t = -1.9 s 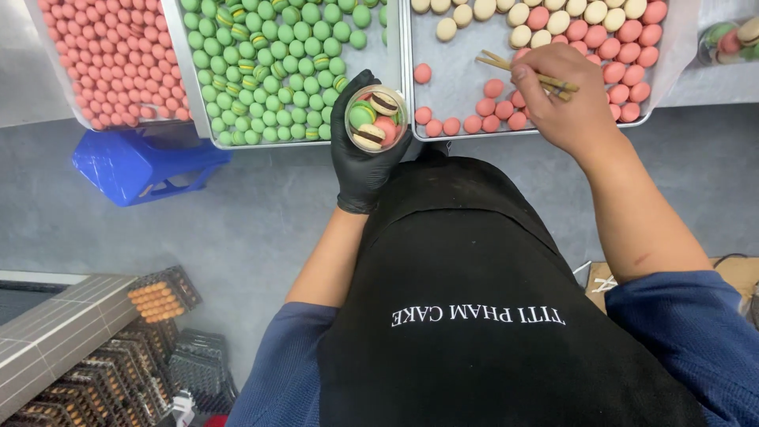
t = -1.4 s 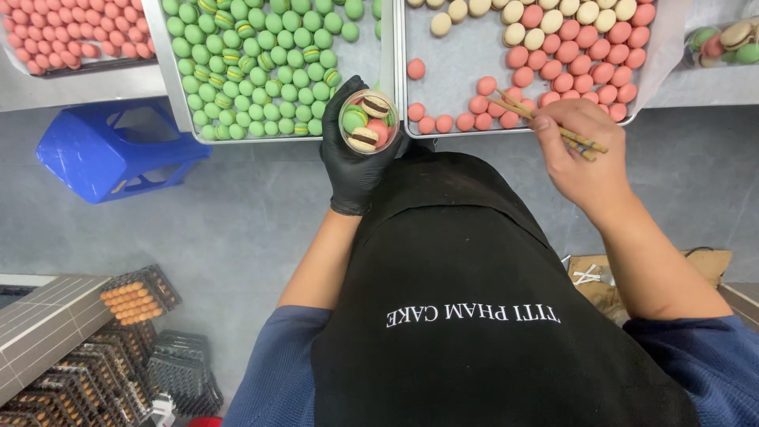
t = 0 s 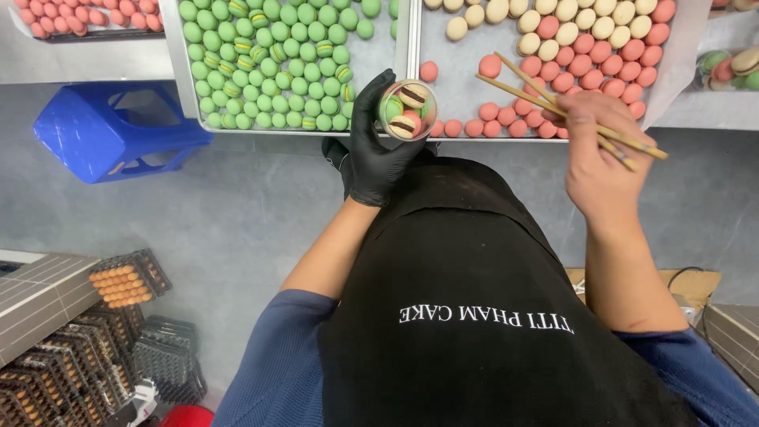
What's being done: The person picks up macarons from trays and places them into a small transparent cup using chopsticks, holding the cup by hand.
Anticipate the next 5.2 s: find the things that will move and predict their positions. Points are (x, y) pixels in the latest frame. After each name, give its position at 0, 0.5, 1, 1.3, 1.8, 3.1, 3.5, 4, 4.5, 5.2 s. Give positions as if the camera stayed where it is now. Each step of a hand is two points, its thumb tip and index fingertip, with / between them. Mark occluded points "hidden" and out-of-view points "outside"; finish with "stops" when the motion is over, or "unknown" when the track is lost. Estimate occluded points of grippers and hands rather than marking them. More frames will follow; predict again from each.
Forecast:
pair of wooden chopsticks: (569, 113) (556, 167) (595, 167) (704, 98) (603, 140) hidden (744, 50) (734, 71) outside outside
small clear plastic cup: (407, 111) (418, 105) (433, 103) (455, 70) (545, 138) (718, 45) (704, 47) (676, 74) stops
small clear plastic cup: hidden hidden hidden hidden hidden hidden hidden (753, 43) (753, 43) outside
pink macaron: (490, 66) (428, 98) (449, 97) (473, 60) (545, 146) hidden (710, 53) (650, 97) stops
left hand: (432, 131)/(386, 76) (433, 130)/(391, 77) (446, 134)/(415, 74) (462, 117)/(439, 46) (528, 172)/(550, 108) (465, 151)/(468, 108) (488, 145)/(492, 109) (521, 152)/(530, 112) outside outside
right hand: (578, 106)/(563, 104) (574, 190)/(556, 164) (609, 168)/(588, 149) (710, 152)/(675, 126) (546, 170)/(605, 106) (690, 64)/(754, 39) (680, 75)/(732, 62) (686, 97)/(714, 84) outside outside

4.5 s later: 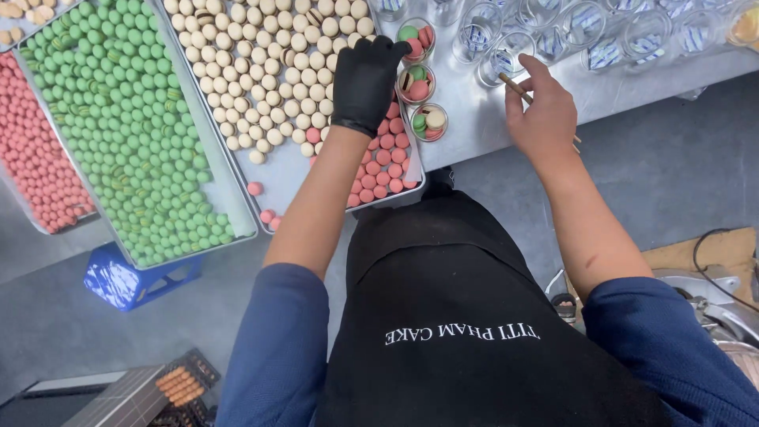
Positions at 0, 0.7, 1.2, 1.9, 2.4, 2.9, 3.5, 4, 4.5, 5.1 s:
pair of wooden chopsticks: (534, 104) (566, 125) (477, 187) (210, 203) (193, 186) (194, 181) (194, 192) (197, 192) (197, 188) (168, 242)
small clear plastic cup: (504, 62) (530, 108) (344, 202) (232, 227) (222, 219) (230, 215) (232, 212) (236, 207) (234, 204) (241, 205)
green macaron: (205, 199) (205, 199) (205, 199) (205, 199) (205, 199) (209, 182) (207, 178) (212, 174) (197, 182) (174, 228)
left hand: (385, 64)/(404, 42) (459, 141)/(448, 62) (349, 226)/(329, 184) (205, 249)/(176, 220) (191, 242)/(164, 225) (194, 241)/(162, 223) (193, 240)/(161, 220) (197, 235)/(159, 219) (197, 234)/(156, 219) (194, 236)/(151, 218)
right hand: (512, 89)/(522, 58) (545, 124)/(548, 113) (441, 189)/(441, 182) (202, 198)/(204, 197) (182, 185)/(191, 187) (189, 191)/(193, 187) (184, 190)/(193, 188) (189, 195)/(193, 190) (190, 183)/(198, 183) (164, 240)/(168, 239)

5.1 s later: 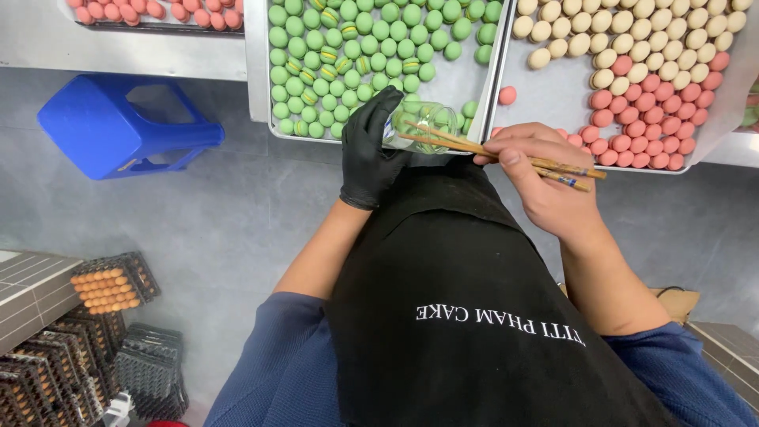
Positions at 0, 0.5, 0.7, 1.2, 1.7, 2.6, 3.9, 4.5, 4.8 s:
pair of wooden chopsticks: (500, 154) (612, 113) (552, 109) (539, 109) (528, 112) (576, 121) (603, 147) (540, 136) (561, 132)
small clear plastic cup: (421, 127) (400, 123) (401, 124) (401, 126) (403, 125) (403, 124) (418, 138) stops
cream macaron with chocolate filling: (540, 58) (540, 58) (540, 58) (540, 58) (529, 53) (530, 66) (397, 130) stops
left hand: (410, 145)/(397, 95) (396, 143)/(377, 94) (393, 148)/(378, 98) (396, 149)/(380, 100) (394, 151)/(381, 101) (396, 148)/(380, 98) (421, 162)/(406, 110) stops
right hand: (506, 150)/(490, 149) (620, 99)/(605, 103) (546, 119)/(548, 108) (523, 124)/(529, 110) (512, 126)/(519, 110) (584, 116)/(574, 110) (611, 136)/(597, 131) (535, 137)/(533, 127) (561, 125)/(551, 128)

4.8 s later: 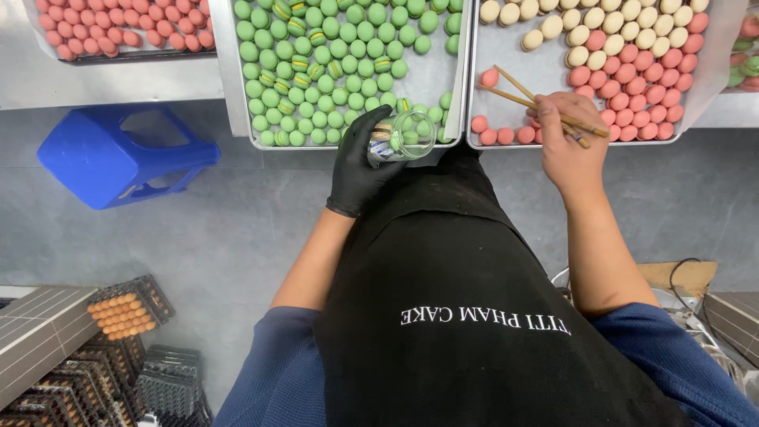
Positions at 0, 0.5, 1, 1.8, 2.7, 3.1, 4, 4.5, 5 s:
pair of wooden chopsticks: (546, 109) (544, 143) (512, 176) (511, 171) (628, 108) (567, 83) (575, 70) (594, 73) (561, 134)
small clear plastic cup: (403, 136) (406, 132) (418, 149) (419, 153) (381, 127) (408, 138) (406, 128) (407, 122) (416, 113)
cream macaron with chocolate filling: (382, 130) (385, 128) (399, 135) (397, 136) (378, 128) (402, 122) (387, 106) (387, 103) (394, 100)
pink macaron: (489, 78) (432, 130) (404, 160) (400, 156) (374, 147) (394, 141) (384, 129) (383, 125) (395, 119)
cream macaron with chocolate filling: (533, 39) (533, 39) (533, 39) (533, 39) (533, 39) (533, 39) (529, 51) (539, 52) (457, 113)
left hand: (406, 159)/(386, 109) (411, 156)/(389, 107) (416, 166)/(403, 114) (416, 164)/(401, 115) (398, 157)/(377, 109) (421, 160)/(397, 96) (410, 144)/(382, 89) (409, 141)/(382, 87) (410, 133)/(393, 82)
right hand: (544, 102)/(536, 106) (578, 137)/(552, 134) (501, 181)/(491, 174) (500, 159)/(491, 162) (658, 95)/(617, 90) (566, 74)/(556, 73) (572, 52)/(565, 60) (596, 57)/(579, 65) (591, 127)/(563, 124)

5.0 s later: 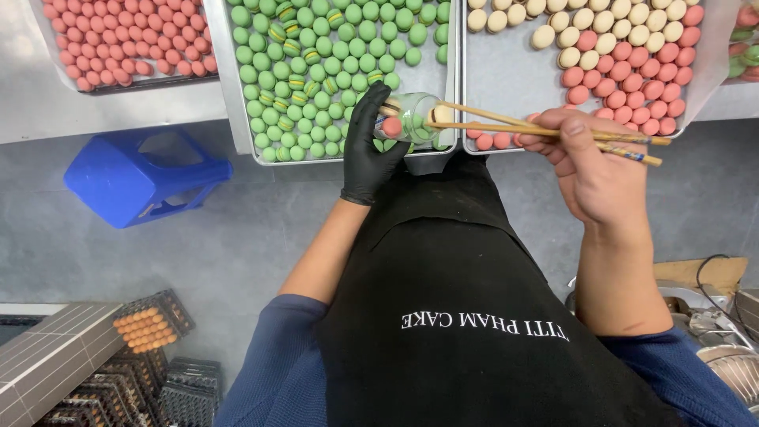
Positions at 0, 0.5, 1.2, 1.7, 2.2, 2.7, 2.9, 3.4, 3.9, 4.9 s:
pair of wooden chopsticks: (548, 132) (547, 156) (519, 164) (570, 149) (515, 161) (501, 173) (484, 172) (559, 152) (457, 113) (446, 94)
small clear plastic cup: (410, 119) (412, 125) (413, 126) (408, 122) (425, 132) (427, 130) (433, 131) (415, 125) (404, 126) (401, 120)
cream macaron with chocolate filling: (389, 108) (391, 111) (393, 109) (387, 110) (400, 118) (402, 118) (407, 119) (392, 119) (380, 123) (376, 118)
pink macaron: (391, 126) (391, 130) (393, 130) (388, 130) (403, 136) (403, 137) (408, 138) (396, 135) (385, 138) (383, 135)
cream macaron with chocolate filling: (440, 116) (408, 118) (414, 118) (406, 120) (413, 125) (419, 130) (425, 132) (413, 127) (399, 128) (393, 126)
pink macaron: (474, 130) (474, 130) (474, 130) (482, 111) (412, 124) (423, 118) (426, 121) (410, 112) (396, 113) (391, 110)
left hand: (407, 138)/(386, 90) (408, 141)/(387, 94) (411, 140)/(389, 91) (405, 139)/(383, 92) (420, 150)/(397, 97) (415, 150)/(400, 101) (420, 154)/(408, 103) (412, 149)/(390, 102) (401, 149)/(375, 103) (400, 143)/(369, 103)
right hand: (576, 124)/(549, 122) (551, 151)/(537, 148) (507, 164)/(505, 153) (583, 140)/(567, 137) (514, 152)/(505, 146) (484, 171)/(491, 155) (472, 184)/(477, 165) (568, 140)/(559, 135) (448, 136)/(448, 119) (441, 113)/(437, 99)

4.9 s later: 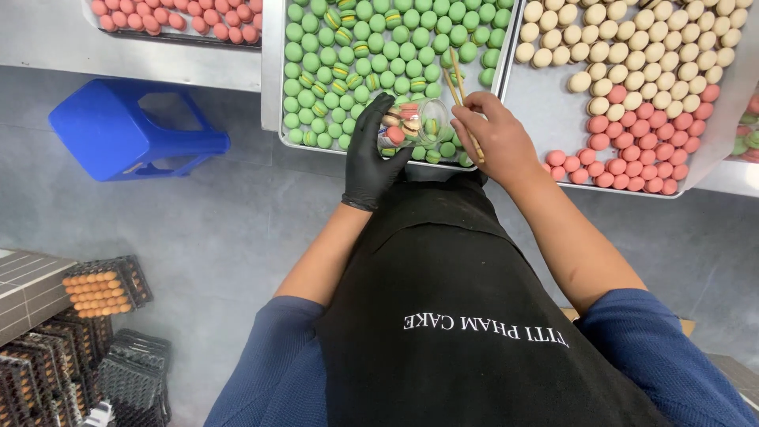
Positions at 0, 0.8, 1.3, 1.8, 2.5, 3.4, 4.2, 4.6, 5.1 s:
pair of wooden chopsticks: (465, 107) (538, 149) (518, 169) (541, 197) (509, 189) outside (568, 149) (548, 142) (578, 143)
small clear plastic cup: (415, 123) (416, 120) (414, 128) (417, 129) (473, 158) (510, 111) (429, 144) (388, 141) (390, 141)
cream macaron with chocolate filling: (410, 127) (410, 124) (418, 125) (427, 133) (488, 167) (522, 106) (439, 135) (400, 137) (402, 136)
pink macaron: (409, 111) (409, 107) (405, 112) (416, 117) (477, 150) (506, 99) (423, 128) (386, 128) (386, 128)
green macaron: (449, 58) (435, 119) (390, 140) (404, 137) (478, 168) (523, 115) (423, 144) (377, 144) (385, 140)
left hand: (409, 146)/(388, 100) (410, 142)/(386, 97) (416, 152)/(387, 100) (428, 159)/(410, 107) (484, 186)/(486, 135) (521, 133)/(516, 80) (453, 157)/(422, 105) (414, 157)/(387, 114) (413, 154)/(384, 111)
right hand: (456, 125)/(455, 110) (573, 146)/(555, 138) (528, 166)/(512, 158) (552, 190)/(531, 183) (472, 194)/(506, 139) outside/(748, 191) (556, 134)/(550, 140) (540, 126)/(532, 137) (573, 129)/(562, 131)

